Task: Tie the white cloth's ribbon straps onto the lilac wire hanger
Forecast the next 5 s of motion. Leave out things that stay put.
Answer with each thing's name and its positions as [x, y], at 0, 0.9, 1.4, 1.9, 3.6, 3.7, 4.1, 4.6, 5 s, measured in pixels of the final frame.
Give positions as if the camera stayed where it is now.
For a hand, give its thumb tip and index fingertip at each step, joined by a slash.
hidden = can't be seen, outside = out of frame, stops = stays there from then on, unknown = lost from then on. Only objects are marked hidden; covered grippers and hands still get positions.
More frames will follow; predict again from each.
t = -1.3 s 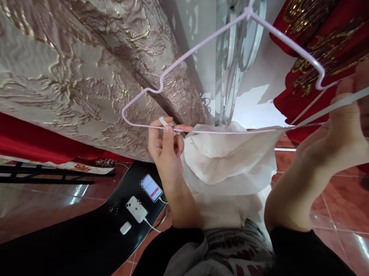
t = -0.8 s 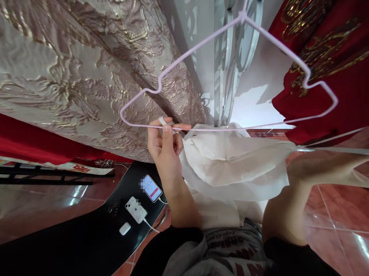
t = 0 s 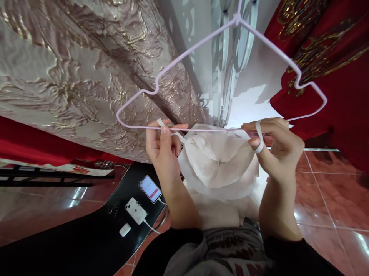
lilac wire hanger: [226, 84] [230, 85] [232, 87] [229, 84] [231, 83] [231, 82] [233, 79] [236, 80] [231, 82]
white cloth with ribbon straps: [219, 169] [216, 167] [220, 169] [221, 168] [228, 168] [229, 168] [223, 170] [230, 166] [218, 170]
left hand: [167, 123]/[167, 126] [132, 108]/[124, 102] [145, 95]/[155, 93] [168, 121]/[167, 122] [181, 120]/[181, 125] [182, 121]/[181, 125] [179, 124]/[173, 120] [110, 131]/[133, 98] [161, 128]/[166, 120]
right hand: [247, 139]/[245, 132] [261, 137]/[247, 130] [261, 135]/[249, 131] [255, 135]/[243, 129] [301, 93]/[300, 81] [298, 96]/[302, 77] [222, 135]/[217, 117] [224, 135]/[219, 123] [218, 140]/[212, 128]

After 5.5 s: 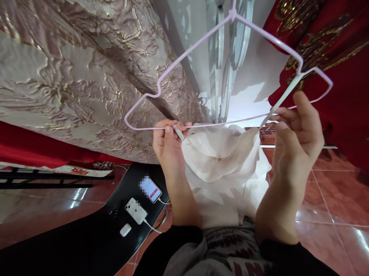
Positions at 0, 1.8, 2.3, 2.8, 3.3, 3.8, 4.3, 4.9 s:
lilac wire hanger: [228, 78] [227, 76] [225, 72] [224, 76] [228, 77] [225, 73] stops
white cloth with ribbon straps: [222, 169] [209, 169] [211, 165] [222, 168] [224, 169] [220, 169] [221, 168] [219, 172]
left hand: [170, 122]/[173, 126] [125, 96]/[78, 85] [132, 77]/[132, 77] [149, 106]/[165, 117] [156, 108]/[169, 116] [186, 122]/[178, 124] [194, 124]/[188, 117] [166, 112]/[154, 96]
right hand: [273, 125]/[299, 94] [237, 126]/[230, 124] [225, 121]/[223, 114] [298, 111]/[299, 110] [287, 92]/[296, 79] [219, 125]/[217, 112] [216, 129]/[213, 113] [218, 130]/[215, 116]

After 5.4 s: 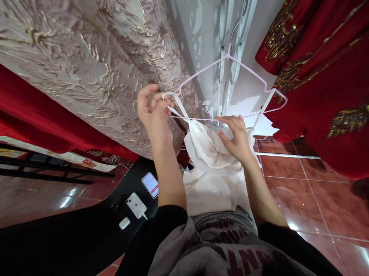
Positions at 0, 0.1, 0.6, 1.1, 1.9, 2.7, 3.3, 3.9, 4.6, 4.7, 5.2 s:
white cloth with ribbon straps: [216, 163] [214, 163] [211, 165] [215, 162] [216, 163] [211, 162] [208, 161] [209, 161] [213, 162] [214, 162] [220, 163]
left hand: [166, 97]/[154, 89] [157, 96]/[145, 86] [177, 121]/[179, 114] [187, 118]/[191, 122] [186, 115]/[188, 124] [178, 134]/[169, 119] [154, 119]/[159, 104] [174, 115]/[161, 86] [165, 115]/[174, 120] [168, 117]/[175, 123] [165, 111]/[173, 120]
right hand: [218, 132]/[216, 120] [220, 132]/[217, 120] [213, 135]/[212, 122] [247, 127]/[251, 123] [285, 101]/[304, 75] [223, 123]/[224, 126] [222, 125]/[222, 125] [219, 127]/[219, 125] [218, 129]/[214, 125] [238, 124]/[239, 114] [274, 100]/[277, 91]

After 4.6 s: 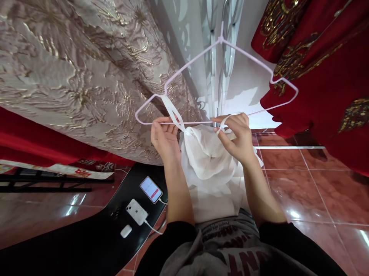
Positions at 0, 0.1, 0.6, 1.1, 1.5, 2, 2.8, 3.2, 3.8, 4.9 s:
lilac wire hanger: [219, 87] [219, 87] [221, 88] [223, 83] [218, 87] [214, 88] [211, 89] [217, 90] [216, 84] [218, 87]
white cloth with ribbon straps: [212, 169] [213, 169] [220, 169] [216, 166] [213, 165] [216, 164] [217, 166] [221, 166] [214, 164] [207, 167]
left hand: [152, 120]/[165, 123] [155, 121]/[166, 127] [152, 115]/[164, 123] [179, 132]/[181, 132] [105, 101]/[125, 90] [178, 120]/[184, 126] [181, 119]/[184, 126] [181, 121]/[184, 127] [181, 126]/[182, 120] [164, 107]/[158, 97]
right hand: [215, 131]/[210, 126] [237, 123]/[238, 111] [280, 93]/[284, 81] [218, 121]/[214, 116] [213, 131]/[208, 120] [240, 127]/[236, 122] [238, 118]/[235, 109] [326, 71]/[345, 50] [220, 120]/[218, 117] [219, 130]/[219, 123]

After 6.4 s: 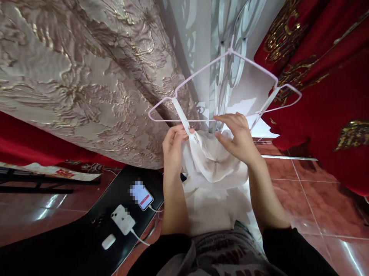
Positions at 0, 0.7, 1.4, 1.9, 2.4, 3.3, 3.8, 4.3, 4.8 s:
lilac wire hanger: [226, 90] [225, 96] [225, 97] [227, 97] [240, 92] [231, 97] [223, 97] [226, 90] [233, 94]
white cloth with ribbon straps: [214, 172] [212, 177] [220, 177] [224, 178] [212, 178] [209, 178] [223, 179] [218, 177] [212, 175]
left hand: [181, 128]/[185, 129] [153, 131]/[161, 119] [179, 125]/[183, 126] [181, 126]/[184, 127] [170, 147]/[164, 126] [160, 120]/[167, 127] [144, 112]/[156, 123] [167, 124]/[180, 126] [124, 123]/[123, 108]
right hand: [217, 133]/[214, 121] [217, 144]/[212, 131] [277, 120]/[268, 110] [330, 135]/[340, 133] [236, 134]/[224, 134] [218, 143]/[212, 135] [281, 115]/[283, 110] [222, 134]/[218, 125] [230, 136]/[225, 134]

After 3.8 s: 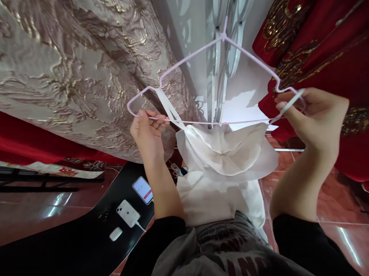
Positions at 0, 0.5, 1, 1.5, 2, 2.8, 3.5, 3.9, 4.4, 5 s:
lilac wire hanger: [219, 87] [222, 81] [230, 84] [220, 87] [220, 89] [224, 89] [221, 89] [218, 87] [221, 90] [226, 86]
white cloth with ribbon straps: [222, 170] [217, 168] [211, 167] [217, 168] [221, 167] [211, 169] [207, 171] [210, 168] [225, 167] [218, 169]
left hand: [140, 106]/[153, 118] [164, 118]/[178, 120] [120, 117]/[118, 102] [172, 121]/[181, 127] [173, 114]/[180, 124] [147, 137]/[144, 125] [147, 101]/[146, 104] [165, 119]/[167, 121] [168, 115]/[166, 120] [188, 128]/[186, 126]
right hand: [279, 104]/[281, 99] [220, 126]/[215, 117] [227, 128]/[222, 126] [256, 124]/[283, 97] [295, 91]/[337, 55] [230, 124]/[230, 116] [225, 127]/[228, 114] [223, 128]/[224, 118] [302, 92]/[307, 85] [216, 129]/[211, 121]

